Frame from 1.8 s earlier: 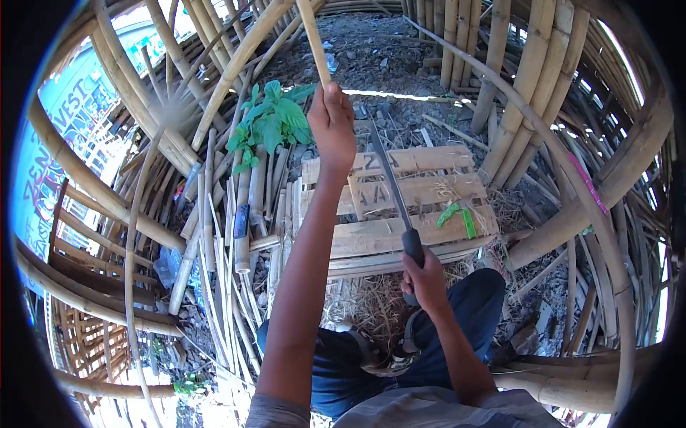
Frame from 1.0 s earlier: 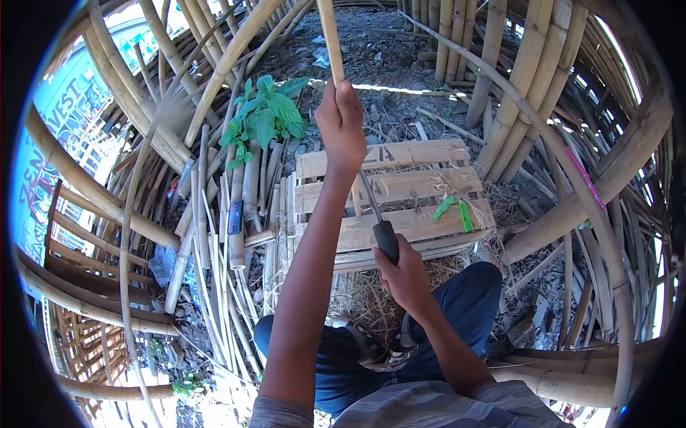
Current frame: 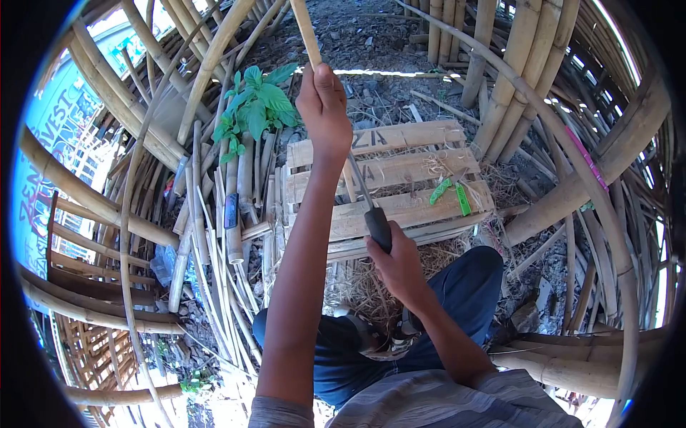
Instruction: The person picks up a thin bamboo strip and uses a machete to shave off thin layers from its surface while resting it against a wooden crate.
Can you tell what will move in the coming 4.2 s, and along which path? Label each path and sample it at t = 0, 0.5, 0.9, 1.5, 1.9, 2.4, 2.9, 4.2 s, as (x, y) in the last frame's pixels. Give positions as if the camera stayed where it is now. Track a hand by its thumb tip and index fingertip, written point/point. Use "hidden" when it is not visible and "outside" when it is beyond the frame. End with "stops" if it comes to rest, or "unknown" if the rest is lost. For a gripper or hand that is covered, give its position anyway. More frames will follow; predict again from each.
thin bamboo strip: (315, 58) (320, 54) (319, 81) (318, 83) (315, 74) (296, 87) (290, 88) (329, 94)
machete with black handle: (367, 195) (369, 194) (366, 183) (360, 188) (364, 178) (352, 160) (341, 170) (372, 159)
left hand: (314, 65)/(330, 84) (325, 61)/(338, 81) outside outside outside outside outside outside
right hand: (368, 239)/(376, 238) (371, 238)/(379, 239) (370, 230)/(378, 233) (367, 234)/(375, 235) (365, 228)/(379, 223) (360, 236)/(375, 225) (352, 245)/(368, 241) (376, 231)/(384, 230)

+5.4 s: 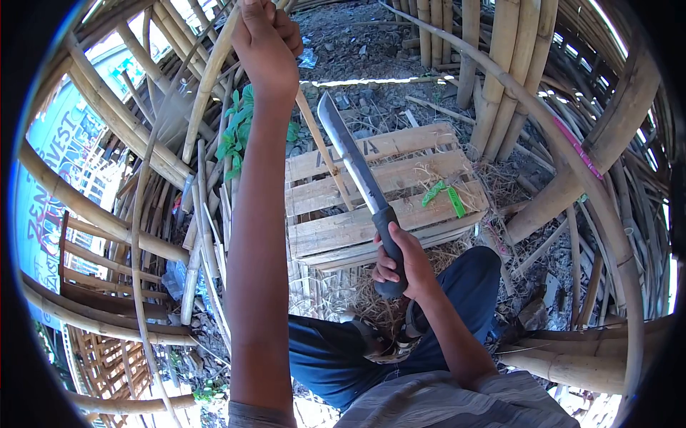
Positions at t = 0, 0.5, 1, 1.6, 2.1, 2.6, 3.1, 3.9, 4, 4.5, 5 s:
thin bamboo strip: (305, 109) (298, 107) (266, 118) (255, 122) (254, 122) (268, 113) (273, 113) (276, 121) (277, 119) (279, 124) (279, 130)
machete with black handle: (362, 177) (345, 192) (347, 200) (315, 204) (314, 196) (326, 188) (330, 188) (335, 197) (334, 189) (325, 189) (319, 187)
left hand: outside/(273, 17) (229, 2)/(257, 22) (189, 31)/(213, 45) (176, 42)/(200, 54) (175, 44)/(200, 57) (195, 24)/(220, 42) (197, 22)/(228, 42) (195, 27)/(224, 46) (198, 25)/(227, 45) (189, 26)/(219, 47) (187, 27)/(210, 52)
right hand: (383, 235)/(379, 241) (349, 247)/(358, 244) (352, 253)/(356, 252) (319, 249)/(329, 246) (319, 245)/(330, 240) (332, 243)/(342, 241) (339, 246)/(348, 246) (347, 248)/(353, 244) (347, 245)/(354, 241) (340, 245)/(350, 245) (337, 251)/(349, 245)

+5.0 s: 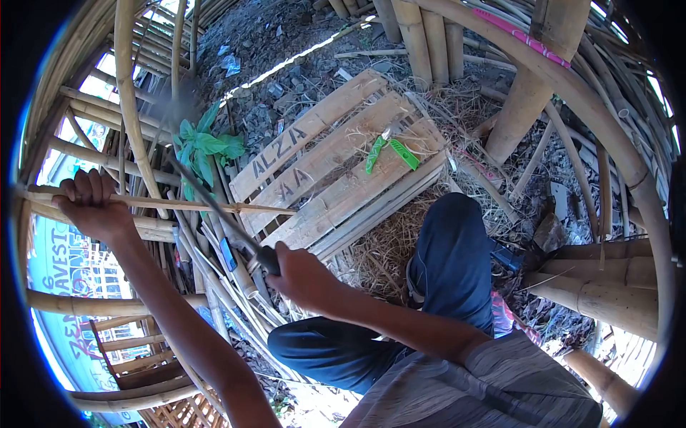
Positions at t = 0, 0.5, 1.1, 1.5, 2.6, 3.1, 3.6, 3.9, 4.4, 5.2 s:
thin bamboo strip: (161, 203) (162, 204) (153, 197) (150, 186) (175, 197) (175, 186) (170, 196) (173, 197) (165, 217) (151, 201)
machete with black handle: (230, 221) (229, 224) (253, 220) (266, 217) (275, 212) (247, 170) (277, 210) (273, 208) (266, 196) (236, 183)
left hand: (56, 193)/(77, 197) (58, 194)/(77, 198) (58, 182)/(79, 181) (62, 156)/(85, 151) (77, 143)/(95, 136) (80, 129)/(104, 132) (73, 150)/(95, 152) (77, 141)/(102, 139) (75, 148)/(101, 142) (77, 165)/(99, 159)
right hand: (273, 274)/(285, 260) (271, 276)/(281, 261) (284, 266)/(295, 255) (284, 261)/(296, 250) (292, 250)/(302, 248) (270, 236)/(283, 233) (296, 249)/(307, 244) (290, 248)/(302, 248) (289, 244)/(299, 241) (268, 247)/(279, 240)

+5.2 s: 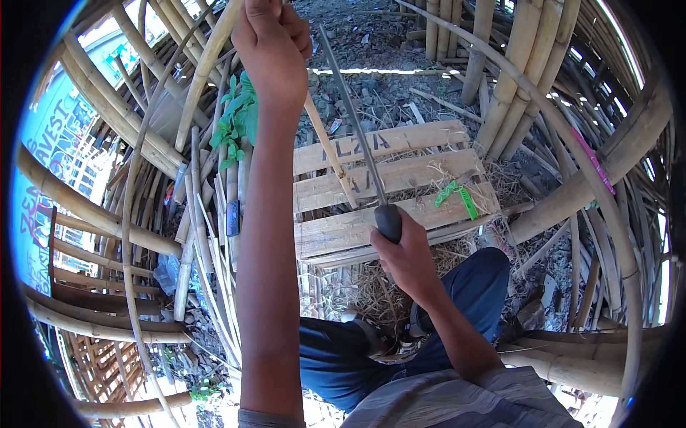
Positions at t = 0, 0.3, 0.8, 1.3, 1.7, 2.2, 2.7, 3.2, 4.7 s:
thin bamboo strip: (312, 110) (313, 114) (330, 115) (353, 133) (367, 138) (363, 117) (353, 114) stops
machete with black handle: (368, 155) (364, 175) (362, 195) (370, 198) (416, 195) (380, 197) stops
left hand: outside/(281, 13) outside/(281, 18) outside/(302, 11) outside outside outside/(347, 9) outside/(328, 10) outside/(336, 7) outside/(337, 6)
right hand: (373, 232)/(378, 229) (370, 237)/(376, 234) (366, 243)/(373, 246) (373, 236)/(387, 234) (428, 227)/(436, 220) (385, 248)/(392, 246) (380, 249)/(382, 246) (397, 243)/(410, 235) (387, 251)/(393, 249)

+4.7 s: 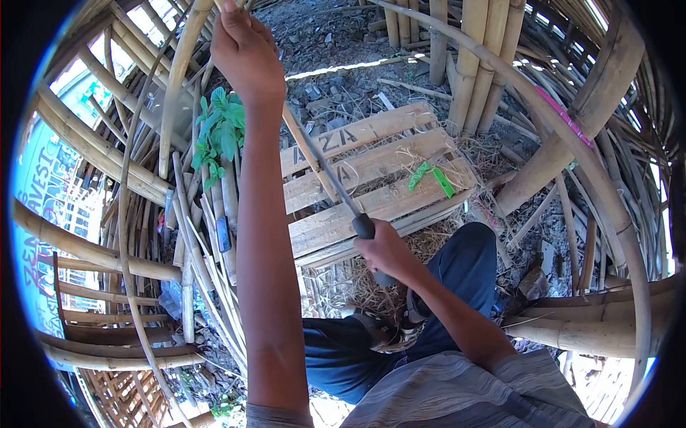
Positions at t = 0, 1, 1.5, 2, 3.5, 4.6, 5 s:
thin bamboo strip: (289, 118) (311, 126) (277, 118) (285, 130) (298, 108) (317, 97) (294, 100)
machete with black handle: (340, 188) (353, 181) (333, 172) (327, 189) (340, 193) (340, 188) (353, 176)
left hand: (226, 3)/(252, 25) outside/(282, 18) (205, 16)/(238, 41) (206, 20)/(238, 43) (229, 3)/(255, 24) outside/(269, 25) (224, 6)/(252, 28)
right hand: (359, 241)/(366, 239) (371, 226)/(378, 221) (352, 229)/(358, 222) (346, 241)/(353, 231) (355, 238)/(360, 232) (365, 243)/(376, 231) (357, 243)/(359, 241)

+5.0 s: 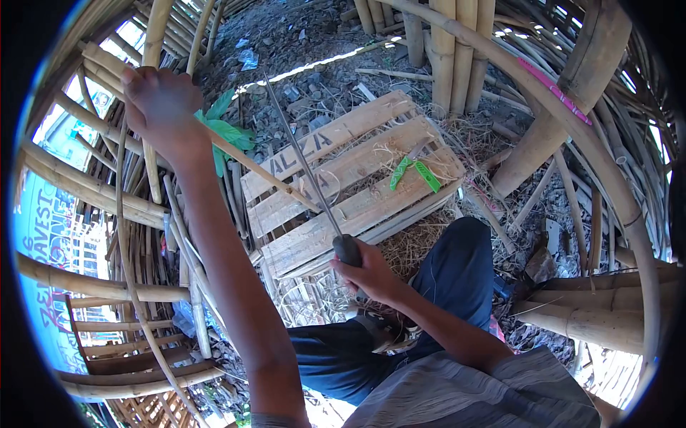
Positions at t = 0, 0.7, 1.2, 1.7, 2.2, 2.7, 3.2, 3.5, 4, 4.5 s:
thin bamboo strip: (220, 143) (219, 166) (228, 179) (213, 171) (190, 136) (198, 128) (167, 137) (102, 256) (137, 375) (304, 265)
machete with black handle: (319, 193) (316, 212) (314, 213) (328, 216) (360, 206) (371, 215) (359, 199) (344, 200) (351, 219) (404, 240)
left hand: (124, 74)/(159, 83) (111, 94)/(152, 102) (119, 86)/(158, 97) (109, 102)/(148, 110) (208, 161)/(181, 142) (297, 202)/(295, 202) (218, 175)/(223, 169) (113, 254)/(115, 244) (122, 394)/(117, 382) (338, 287)/(336, 277)
right hand: (331, 263)/(335, 259) (339, 264)/(348, 263) (332, 264)/(341, 265) (362, 255)/(369, 247) (371, 261)/(382, 263) (390, 273)/(400, 275) (383, 267)/(394, 267) (376, 274)/(388, 274) (382, 291)/(394, 288) (421, 308)/(431, 306)

